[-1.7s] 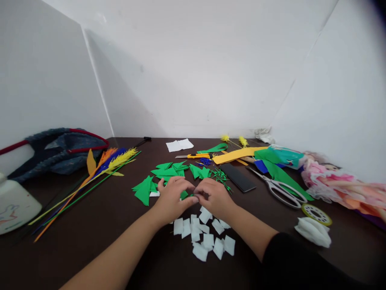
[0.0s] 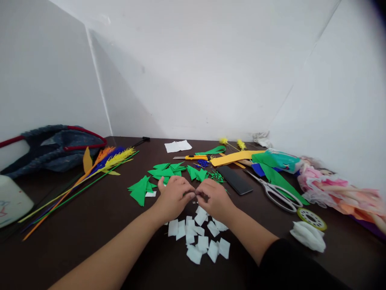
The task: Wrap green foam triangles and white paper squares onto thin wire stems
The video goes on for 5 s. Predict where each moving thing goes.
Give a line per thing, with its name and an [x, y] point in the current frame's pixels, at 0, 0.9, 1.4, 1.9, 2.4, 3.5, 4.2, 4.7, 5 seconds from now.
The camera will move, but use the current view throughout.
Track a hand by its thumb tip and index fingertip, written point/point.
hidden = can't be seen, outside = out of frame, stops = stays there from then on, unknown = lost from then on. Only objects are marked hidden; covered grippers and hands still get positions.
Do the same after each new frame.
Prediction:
green triangle wrapped into a thin stem: [195, 194] [189, 196] [191, 194] hidden hidden [188, 198] [191, 196] stops
right hand: [201, 194]/[198, 198] [196, 196]/[193, 200] [196, 195]/[193, 198] [199, 192]/[199, 193] [192, 194]/[190, 193] [199, 187]/[188, 185] [192, 193]/[193, 193] [196, 190]/[197, 191] [197, 190]/[196, 189]

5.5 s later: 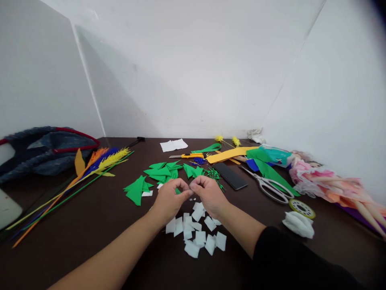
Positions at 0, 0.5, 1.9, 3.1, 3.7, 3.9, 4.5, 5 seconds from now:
left hand: [191, 191]/[188, 194] [184, 193]/[184, 196] [190, 190]/[188, 193] [194, 195]/[191, 202] [194, 193]/[190, 205] [193, 193]/[192, 204] [194, 192]/[195, 202] [197, 193]/[198, 203]
right hand: [191, 186]/[192, 187] [188, 188]/[190, 191] [189, 182]/[193, 189] [189, 184]/[199, 190] [187, 185]/[194, 191] [188, 182]/[195, 188] [192, 183]/[196, 186] [191, 183]/[202, 189]

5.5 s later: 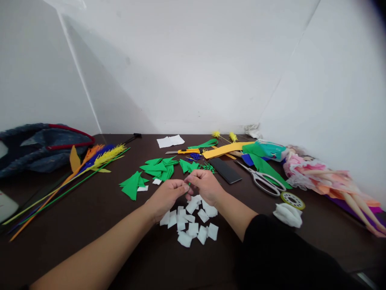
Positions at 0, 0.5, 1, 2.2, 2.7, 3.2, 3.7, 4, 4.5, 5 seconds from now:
green triangle wrapped into a thin stem: [189, 184] [188, 186] [187, 184] [183, 180] [187, 184] [190, 186] [190, 183] [187, 180] [185, 185] hidden
left hand: [190, 185]/[192, 194] [187, 189]/[187, 200] [187, 187]/[189, 196] [180, 186]/[180, 194] [184, 189]/[183, 199] [184, 191]/[184, 197] [189, 186]/[188, 190] [185, 182]/[184, 189] [184, 188]/[182, 193] [169, 181]/[170, 183]
right hand: [188, 178]/[189, 182] [185, 178]/[198, 184] [189, 177]/[192, 182] [194, 165]/[187, 174] [187, 173]/[195, 180] [190, 174]/[201, 181] [189, 174]/[196, 183] [189, 177]/[187, 178] [186, 180]/[193, 186] [207, 162]/[210, 167]

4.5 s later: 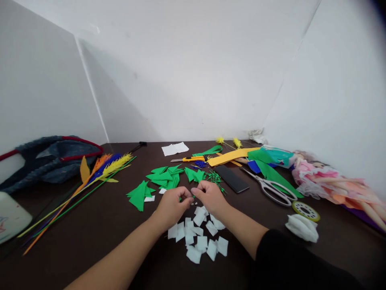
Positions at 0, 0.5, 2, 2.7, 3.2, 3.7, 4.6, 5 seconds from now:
green foam triangle: hidden [176, 196] [178, 196] [182, 192] [186, 190] [187, 195] [194, 196] [196, 197]
tiny white paper ball: [196, 203] [196, 203] hidden hidden hidden hidden [191, 189] [190, 190]
left hand: [191, 199]/[190, 204] [176, 191]/[177, 193] [178, 199]/[178, 193] [180, 190]/[180, 190] [190, 193]/[189, 184] [186, 192]/[185, 191] [191, 191]/[191, 194] [191, 191]/[190, 197]
right hand: [193, 190]/[200, 196] [213, 170]/[216, 175] [199, 192]/[195, 192] [197, 193]/[195, 191] [193, 191]/[192, 190] [188, 192]/[187, 191] [192, 190]/[192, 187] [197, 186]/[194, 182]

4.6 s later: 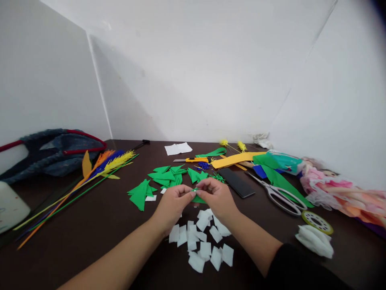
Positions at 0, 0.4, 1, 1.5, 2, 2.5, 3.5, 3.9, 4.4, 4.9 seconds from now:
green foam triangle: [198, 198] [200, 200] [200, 203] [193, 199] [187, 198] [190, 198] [195, 191] [198, 198] [193, 200] [190, 199]
left hand: [196, 193]/[196, 196] [196, 193]/[194, 199] [197, 196]/[195, 202] [194, 197]/[195, 200] [191, 200]/[192, 208] [197, 202]/[197, 209] [196, 196]/[200, 195] [197, 199]/[196, 203] [191, 200]/[193, 207] [187, 199]/[191, 202]
right hand: [196, 192]/[197, 188] [202, 188]/[199, 184] [198, 195]/[197, 195] [196, 198]/[189, 199] [194, 198]/[191, 200] [196, 203]/[199, 200] [203, 192]/[198, 193] [200, 199]/[197, 201] [197, 201]/[195, 205] [193, 200]/[192, 203]

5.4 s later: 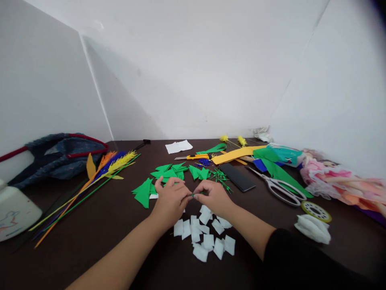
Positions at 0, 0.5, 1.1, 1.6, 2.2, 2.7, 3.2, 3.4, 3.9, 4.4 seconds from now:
left hand: [191, 197]/[194, 199] [191, 198]/[192, 198] [192, 196]/[194, 199] [193, 197]/[196, 198] [188, 194]/[189, 196] [190, 196]/[187, 200] [196, 190]/[197, 198] [197, 192]/[194, 199] [199, 196]/[193, 198] [196, 196]/[191, 198]
right hand: [197, 194]/[195, 196] [198, 195]/[195, 197] [201, 195]/[198, 197] [201, 195]/[198, 198] [194, 196]/[190, 183] [193, 187]/[191, 190] [195, 188]/[192, 188] [196, 187]/[191, 187] [197, 187]/[196, 189] [195, 188]/[197, 193]

